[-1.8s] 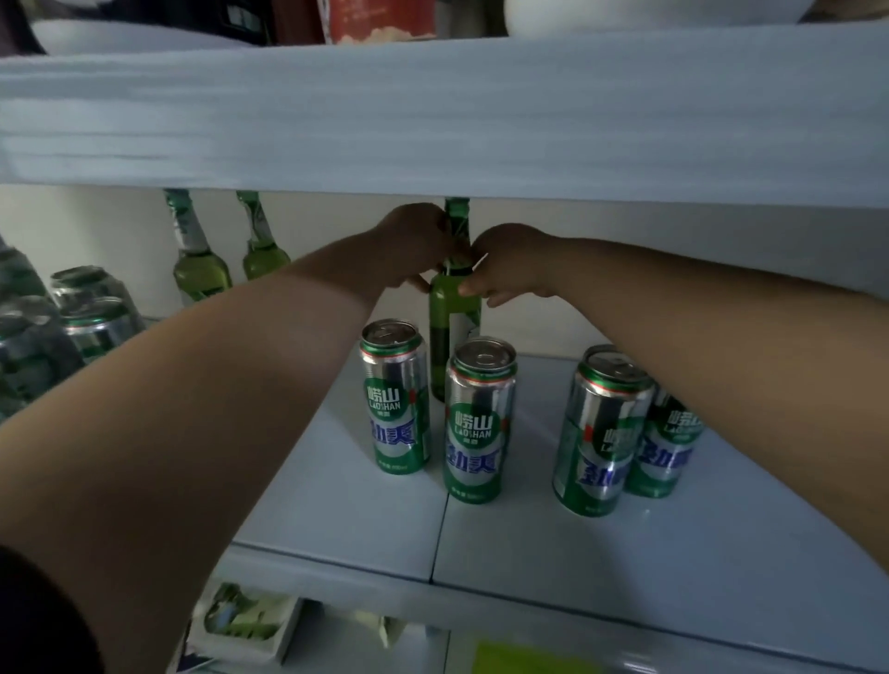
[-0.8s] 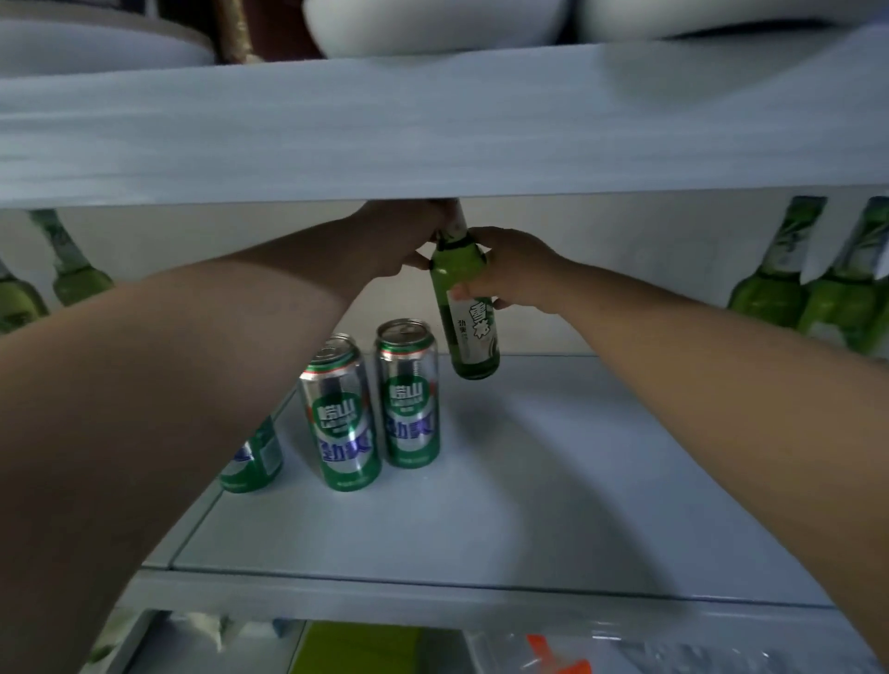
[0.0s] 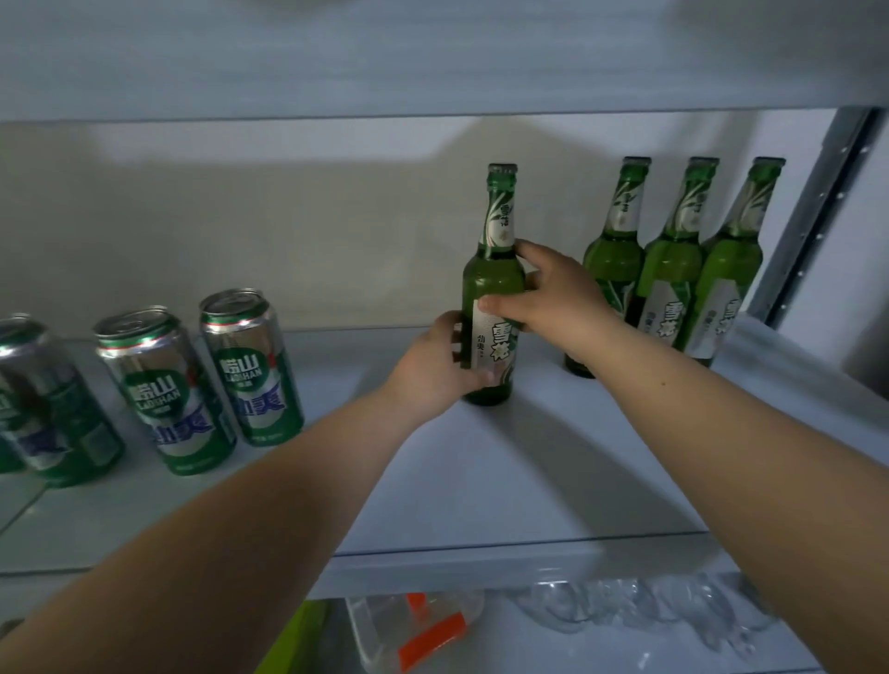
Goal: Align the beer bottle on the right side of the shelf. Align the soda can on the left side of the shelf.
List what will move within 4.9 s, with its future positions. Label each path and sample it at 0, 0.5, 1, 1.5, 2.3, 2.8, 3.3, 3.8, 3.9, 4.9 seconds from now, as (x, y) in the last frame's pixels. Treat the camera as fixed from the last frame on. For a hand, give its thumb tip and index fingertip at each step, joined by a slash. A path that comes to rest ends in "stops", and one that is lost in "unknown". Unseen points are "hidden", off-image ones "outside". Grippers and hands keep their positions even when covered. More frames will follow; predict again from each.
green glass beer bottle: (492, 299) (530, 289) (550, 281) (544, 271) stops
left hand: (499, 374)/(473, 323) (529, 376)/(509, 336) (538, 365)/(517, 332) (520, 404)/(495, 345) outside outside outside outside outside outside
right hand: (476, 304)/(491, 242) (531, 435)/(552, 401) (538, 428)/(551, 398) (539, 425)/(548, 356) outside outside outside outside outside outside

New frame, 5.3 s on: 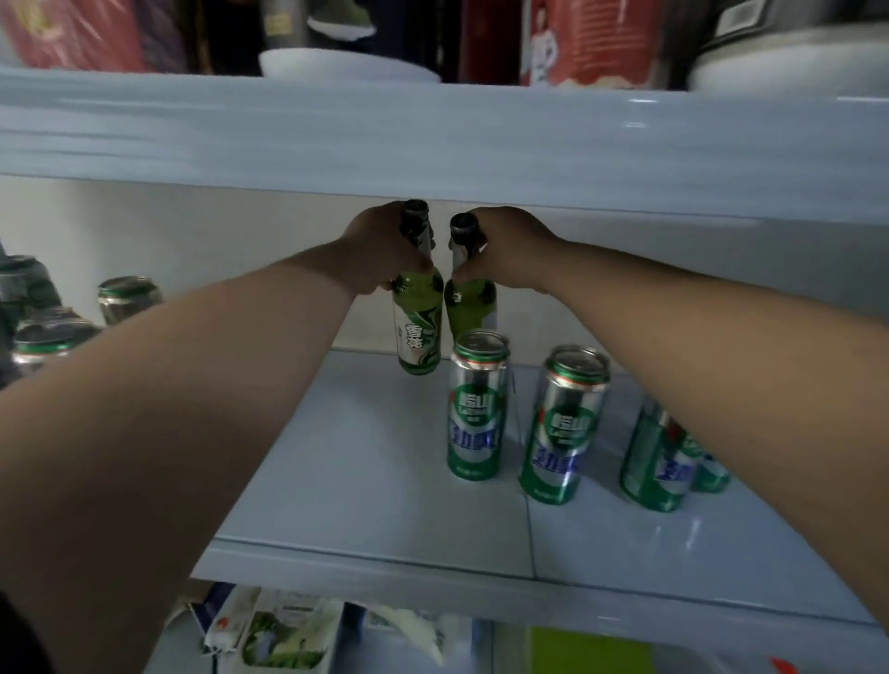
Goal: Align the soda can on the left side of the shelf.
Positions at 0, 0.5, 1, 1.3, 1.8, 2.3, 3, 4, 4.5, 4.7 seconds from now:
green glass beer bottle: (417, 299) (536, 299) (638, 300) (730, 313) (843, 359) (870, 368) (822, 352) (847, 353) outside outside
green glass beer bottle: (469, 299) (606, 322) (705, 308) (794, 330) outside outside (888, 362) outside stops
left hand: (431, 271)/(426, 248) (564, 279)/(557, 255) (675, 270)/(669, 252) (775, 275)/(776, 256) outside outside (844, 423)/(812, 360) (865, 436)/(804, 381) outside (789, 487)/(791, 393)
right hand: (452, 280)/(460, 248) (594, 288)/(603, 249) (709, 276)/(718, 233) (811, 285)/(813, 255) outside outside outside outside outside (853, 451)/(849, 354)

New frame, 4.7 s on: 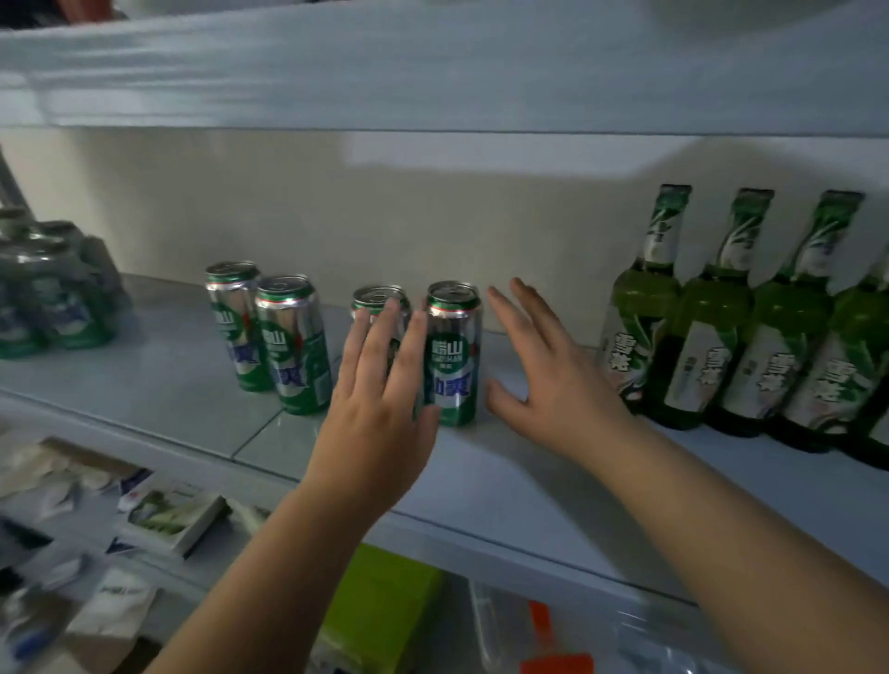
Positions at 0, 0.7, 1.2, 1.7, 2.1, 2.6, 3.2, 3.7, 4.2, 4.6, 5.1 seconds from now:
tall green and silver can: (451, 353) (505, 352) (561, 345) (569, 344) (576, 333) stops
tall green and silver can: (378, 320) (441, 348) (508, 336) (520, 333) (500, 330) stops
tall green and silver can: (293, 345) (293, 345) (293, 345) (293, 345) (293, 345) (293, 345) (338, 330) (434, 325) (452, 325) (440, 311) (440, 311)
tall green and silver can: (240, 327) (240, 327) (240, 327) (240, 327) (240, 327) (240, 327) (277, 320) (390, 317) (407, 318) (372, 323) (372, 323)
left hand: (432, 407)/(412, 315) (445, 350)/(447, 276) (512, 341)/(520, 269) (522, 341)/(522, 258) (448, 346)/(446, 277) (223, 334)/(213, 249) (264, 313)/(256, 266) (386, 314)/(389, 269) (408, 316)/(411, 266) (329, 310)/(319, 249) (49, 369)/(1, 299)
right hand: (483, 377)/(493, 285) (489, 322)/(495, 288) (564, 321)/(577, 282) (573, 325)/(585, 279) (470, 361)/(491, 276) (282, 333)/(295, 249) (323, 329)/(325, 269) (431, 319)/(439, 263) (454, 322)/(465, 261) (349, 336)/(364, 256) (81, 374)/(70, 283)

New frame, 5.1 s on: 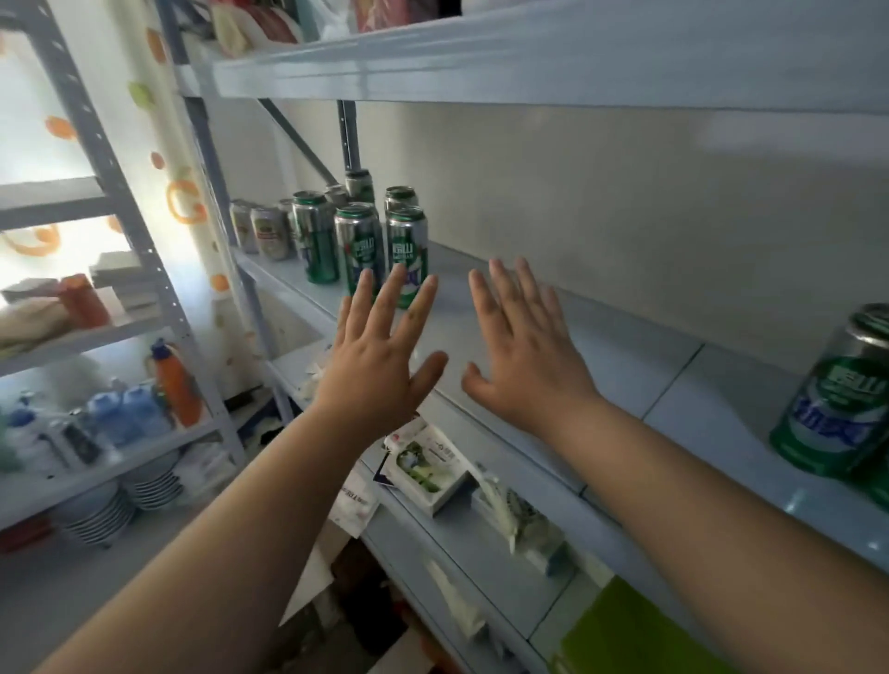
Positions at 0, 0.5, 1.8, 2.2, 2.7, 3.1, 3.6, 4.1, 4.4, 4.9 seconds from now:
tall green and silver can: (407, 256) (407, 256) (696, 342) (748, 356) (757, 361) (771, 351) stops
tall green and silver can: (360, 250) (360, 250) (625, 315) (678, 325) (693, 327) (662, 280) stops
tall green and silver can: (400, 200) (400, 200) (400, 200) (400, 200) (400, 200) (400, 200) (400, 200) (400, 200) (397, 224) (455, 256)
tall green and silver can: (315, 238) (315, 238) (315, 238) (315, 238) (315, 238) (315, 238) (315, 238) (315, 238) (319, 239) (411, 257)
left hand: (446, 350)/(427, 274) (342, 254)/(319, 202) (637, 307)/(637, 257) (687, 317)/(693, 264) (698, 325)/(705, 256) (536, 294)/(534, 232) (360, 287)/(346, 236) (304, 217)/(306, 178) (318, 221)/(310, 193) (415, 242)/(424, 203)
right hand: (465, 360)/(479, 268) (396, 261)/(421, 206) (695, 315)/(719, 264) (761, 329)/(782, 274) (756, 343)/(799, 270) (540, 324)/(559, 242) (388, 289)/(390, 227) (389, 202)/(397, 175) (392, 215)/(399, 191) (450, 241)/(466, 214)

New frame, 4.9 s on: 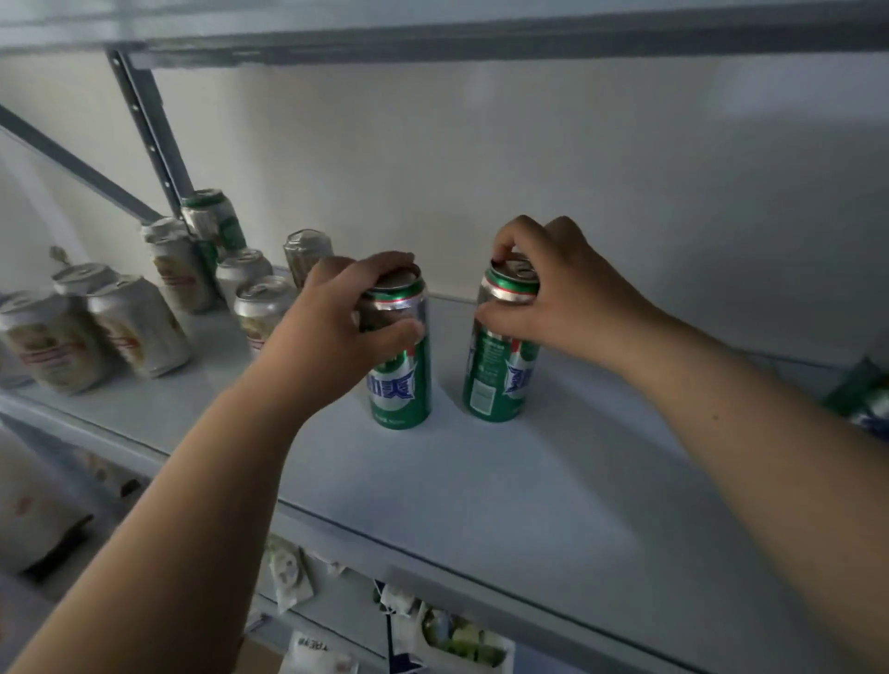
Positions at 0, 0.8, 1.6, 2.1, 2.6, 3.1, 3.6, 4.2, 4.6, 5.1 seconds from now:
tall green and silver can: (503, 342) (735, 377) (767, 377) (757, 371) stops
tall green and silver can: (396, 347) (691, 366) (714, 355) (699, 370) stops
tall green and silver can: (215, 229) (215, 229) (215, 229) (215, 229) (215, 229) (215, 229) (215, 229) (206, 244) (221, 183) (434, 198)
left hand: (416, 329)/(410, 254) (725, 347)/(746, 277) (710, 381)/(730, 273) (718, 385)/(738, 271) (536, 444)/(499, 337) (220, 423)/(169, 320) (129, 284)/(115, 216) (116, 245)/(112, 205) (148, 207)/(136, 164) (368, 235)/(363, 179)
right hand: (483, 316)/(498, 265) (781, 362)/(798, 288) (812, 368)/(871, 278) (797, 370)/(874, 284) (614, 466)/(635, 347) (296, 416)/(257, 307) (190, 241)/(219, 177) (183, 228)/(204, 184) (202, 158)/(240, 127) (432, 136)/(461, 119)

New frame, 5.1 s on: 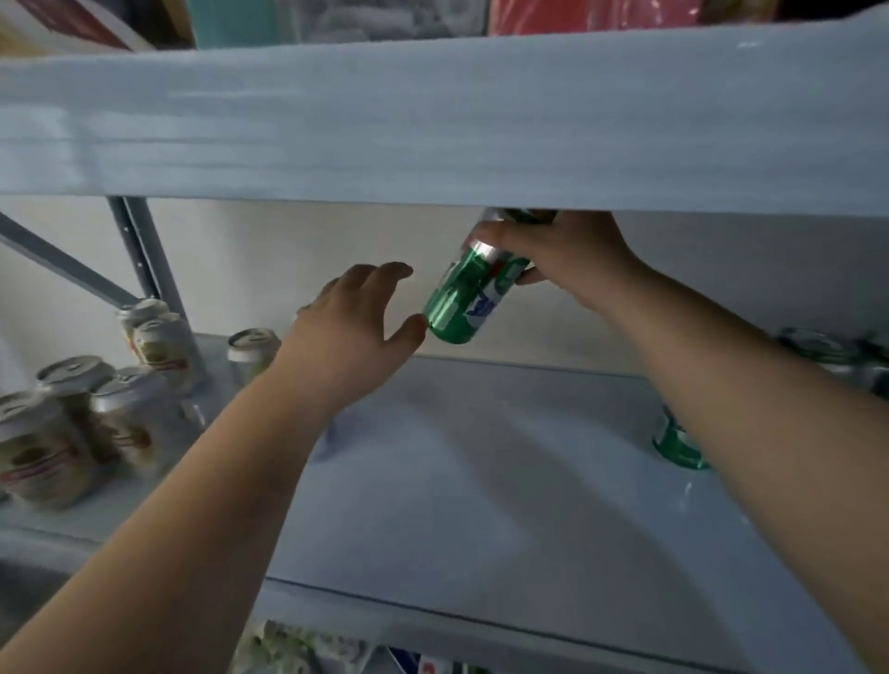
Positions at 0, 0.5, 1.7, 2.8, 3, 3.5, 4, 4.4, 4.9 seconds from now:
tall green and silver can: (479, 281) (665, 405) (643, 382) (607, 379) stops
short silver can with gold label: (302, 410) (302, 410) (302, 410) (302, 410) (301, 413) (443, 412) (532, 401) (560, 399) (571, 402)
short silver can with gold label: (254, 356) (254, 356) (254, 356) (254, 356) (258, 372) (336, 407) (480, 392) (510, 387) (522, 392)
left hand: (418, 316)/(406, 265) (586, 428)/(568, 384) (622, 447)/(583, 415) (229, 417)/(223, 350) (250, 370)/(236, 323) (328, 415)/(332, 363) (472, 398)/(486, 351) (505, 403)/(496, 331) (508, 411)/(501, 340)
right hand: (480, 231)/(495, 214) (611, 369)/(648, 330) (667, 504)/(681, 505) (292, 446)/(301, 363) (275, 429)/(290, 367) (426, 433)/(425, 371) (532, 404)/(530, 359) (566, 404)/(562, 363) (575, 398)/(573, 364)

